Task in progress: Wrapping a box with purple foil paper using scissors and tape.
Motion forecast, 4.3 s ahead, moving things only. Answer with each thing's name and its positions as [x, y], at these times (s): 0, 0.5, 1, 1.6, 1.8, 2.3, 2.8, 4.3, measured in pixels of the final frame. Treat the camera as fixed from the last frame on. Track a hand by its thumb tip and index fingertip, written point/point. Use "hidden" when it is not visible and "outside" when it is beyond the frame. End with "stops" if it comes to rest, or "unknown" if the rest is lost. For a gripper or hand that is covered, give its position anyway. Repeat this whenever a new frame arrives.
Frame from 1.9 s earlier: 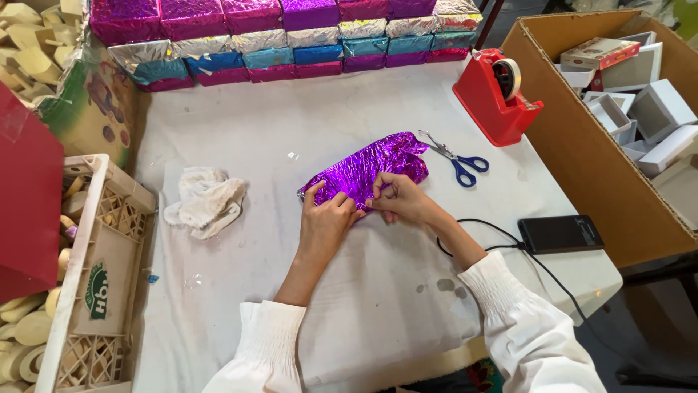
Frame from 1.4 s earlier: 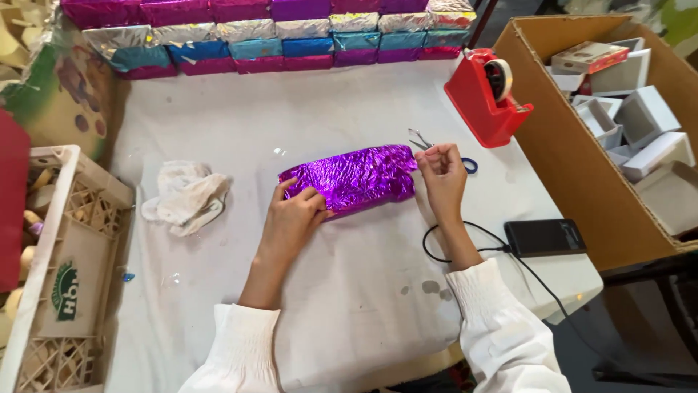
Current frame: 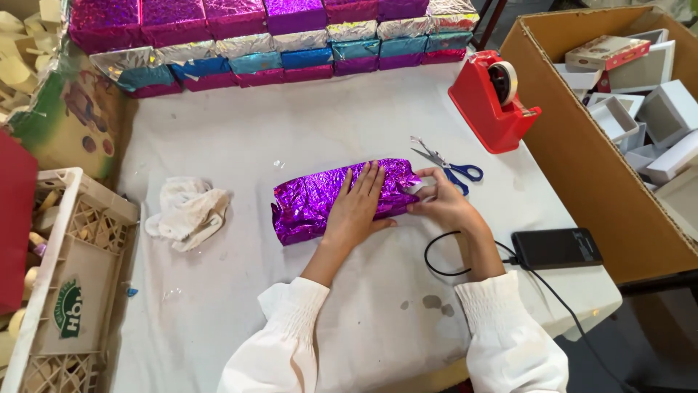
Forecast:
left hand: [394, 228]/[379, 166] [397, 224]/[378, 166] [400, 226]/[380, 169] [401, 231]/[382, 160] [399, 226]/[376, 157] [400, 231]/[384, 161] [382, 219]/[375, 191] [388, 217]/[381, 192]
right hand: [410, 209]/[413, 177] [416, 189]/[427, 169] [408, 188]/[421, 165] [404, 193]/[405, 184] [382, 214]/[379, 200] [386, 214]/[386, 204] [384, 213]/[385, 203] [545, 90]/[541, 96]

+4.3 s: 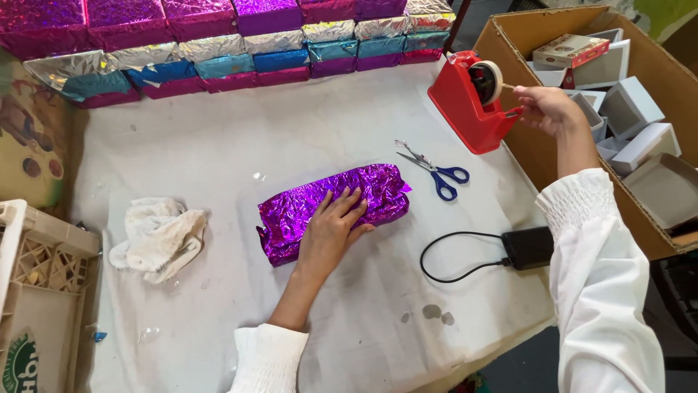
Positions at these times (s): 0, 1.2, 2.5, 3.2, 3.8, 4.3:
strip of clear tape: [509, 87] [505, 113] [358, 197] stops
left hand: [374, 228]/[365, 202] [372, 228]/[363, 203] [348, 202]/[347, 195] [353, 208]/[346, 203] stops
right hand: [519, 87]/[515, 93] [516, 117]/[538, 118] [372, 199]/[376, 188] [363, 208]/[367, 192] [365, 206]/[365, 188] [364, 205]/[365, 199]

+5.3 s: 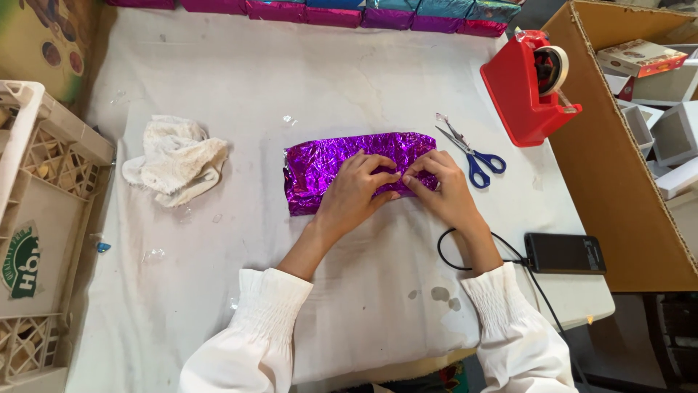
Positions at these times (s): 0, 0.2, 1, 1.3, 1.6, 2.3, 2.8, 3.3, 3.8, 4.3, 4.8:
box wrapped in purple foil: [359, 170] [359, 171] [362, 171] [362, 171] [365, 172] [337, 142] [377, 155] [393, 138] [382, 121] [397, 122] [416, 142]
left hand: [398, 196]/[396, 177] [399, 196]/[395, 179] [400, 197]/[397, 179] [400, 196]/[396, 175] [401, 195]/[398, 173] [339, 175]/[349, 146] [347, 173]/[327, 143] [337, 117]/[332, 92] [350, 71]/[348, 85] [407, 101]/[410, 51] [371, 85]/[376, 51]
right hand: [406, 180]/[411, 174] [406, 180]/[412, 173] [421, 179]/[411, 170] [423, 181]/[410, 173] [437, 168]/[422, 149] [416, 151]/[412, 127] [432, 149]/[408, 165] [465, 118]/[442, 123] [442, 102]/[426, 87] [420, 142]/[423, 92] [456, 134]/[447, 91]

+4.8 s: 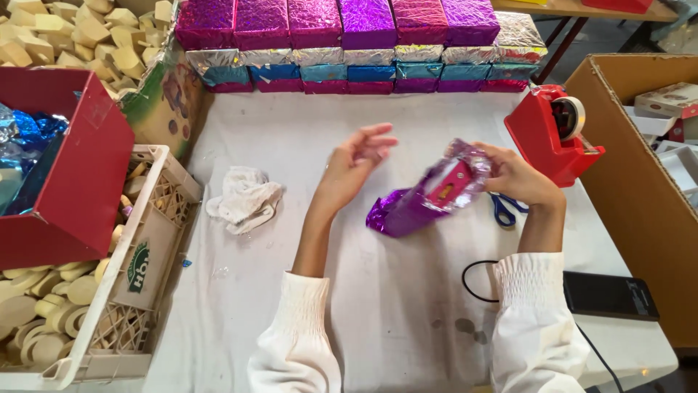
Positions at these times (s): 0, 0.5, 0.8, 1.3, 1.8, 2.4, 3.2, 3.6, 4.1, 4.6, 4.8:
box wrapped in purple foil: [429, 194] [452, 234] [432, 209] [414, 191] [413, 191] [412, 196] [422, 202] [417, 203] [414, 198] stops
left hand: [385, 151]/[388, 126] [430, 237]/[429, 156] [432, 214]/[406, 136] [419, 198]/[398, 128] [393, 171]/[397, 159] [414, 169]/[404, 156] [453, 150]/[459, 136] [464, 153]/[471, 146] [388, 200]/[376, 166] [394, 185]/[384, 176] [392, 196]/[389, 178]
right hand: [463, 186]/[453, 151] [433, 196]/[434, 181] [433, 173]/[422, 153] [443, 194]/[438, 144] [442, 191]/[435, 150] [442, 193]/[437, 156] [439, 199]/[433, 156] [441, 199]/[435, 161] [442, 194]/[447, 153] [441, 195]/[441, 169] [445, 193]/[441, 165]

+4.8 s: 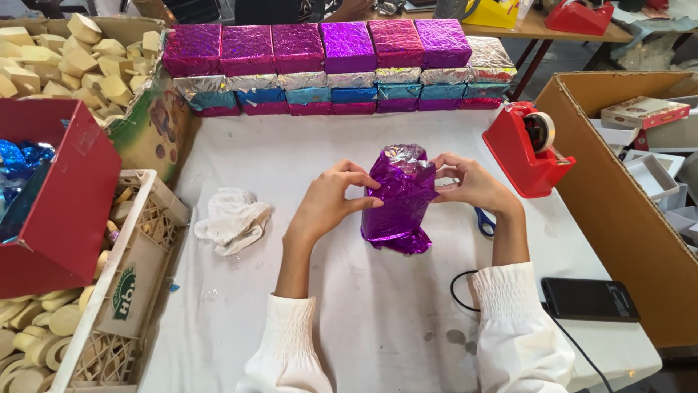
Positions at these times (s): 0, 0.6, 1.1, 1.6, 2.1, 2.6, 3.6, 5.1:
left hand: [380, 204]/[377, 187] [384, 195]/[376, 189] [385, 195]/[384, 186] [393, 191]/[389, 180] [384, 163]/[377, 150] [389, 203]/[379, 186] [388, 181]/[376, 162] [380, 168]/[371, 139]
right hand: [431, 200]/[425, 175] [426, 204]/[420, 181] [427, 204]/[420, 184] [421, 200]/[418, 186] [422, 192]/[418, 183] [423, 192]/[418, 183] [415, 189]/[411, 183] [418, 193]/[408, 184]

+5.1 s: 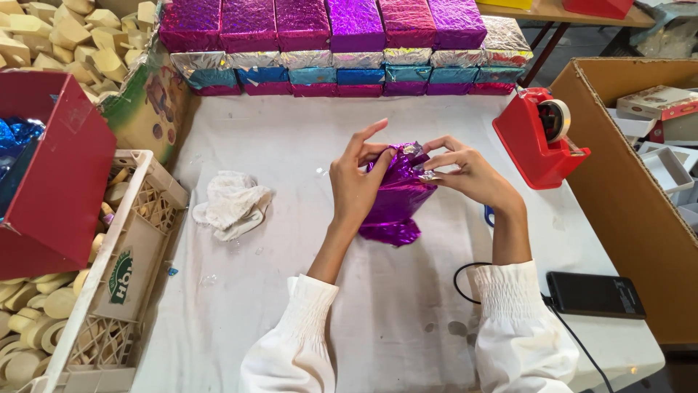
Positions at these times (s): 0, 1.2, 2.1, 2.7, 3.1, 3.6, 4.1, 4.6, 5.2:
box wrapped in purple foil: [398, 194] [414, 195] [413, 194] [413, 194] [413, 195] [413, 195] [411, 199] stops
left hand: [392, 151]/[383, 120] [409, 162]/[397, 129] [416, 163]/[397, 122] [404, 172]/[399, 161] [408, 167]/[405, 155] [415, 183]/[408, 144] [407, 183]/[412, 160] [400, 175]/[401, 170] [400, 166]/[407, 162]
right hand: [429, 179]/[419, 170] [432, 178]/[439, 166] [430, 172]/[428, 166] [433, 169]/[436, 145] [433, 167]/[435, 159] [438, 163]/[436, 153] [439, 174]/[428, 150] [438, 178]/[430, 168] [432, 170]/[430, 162]

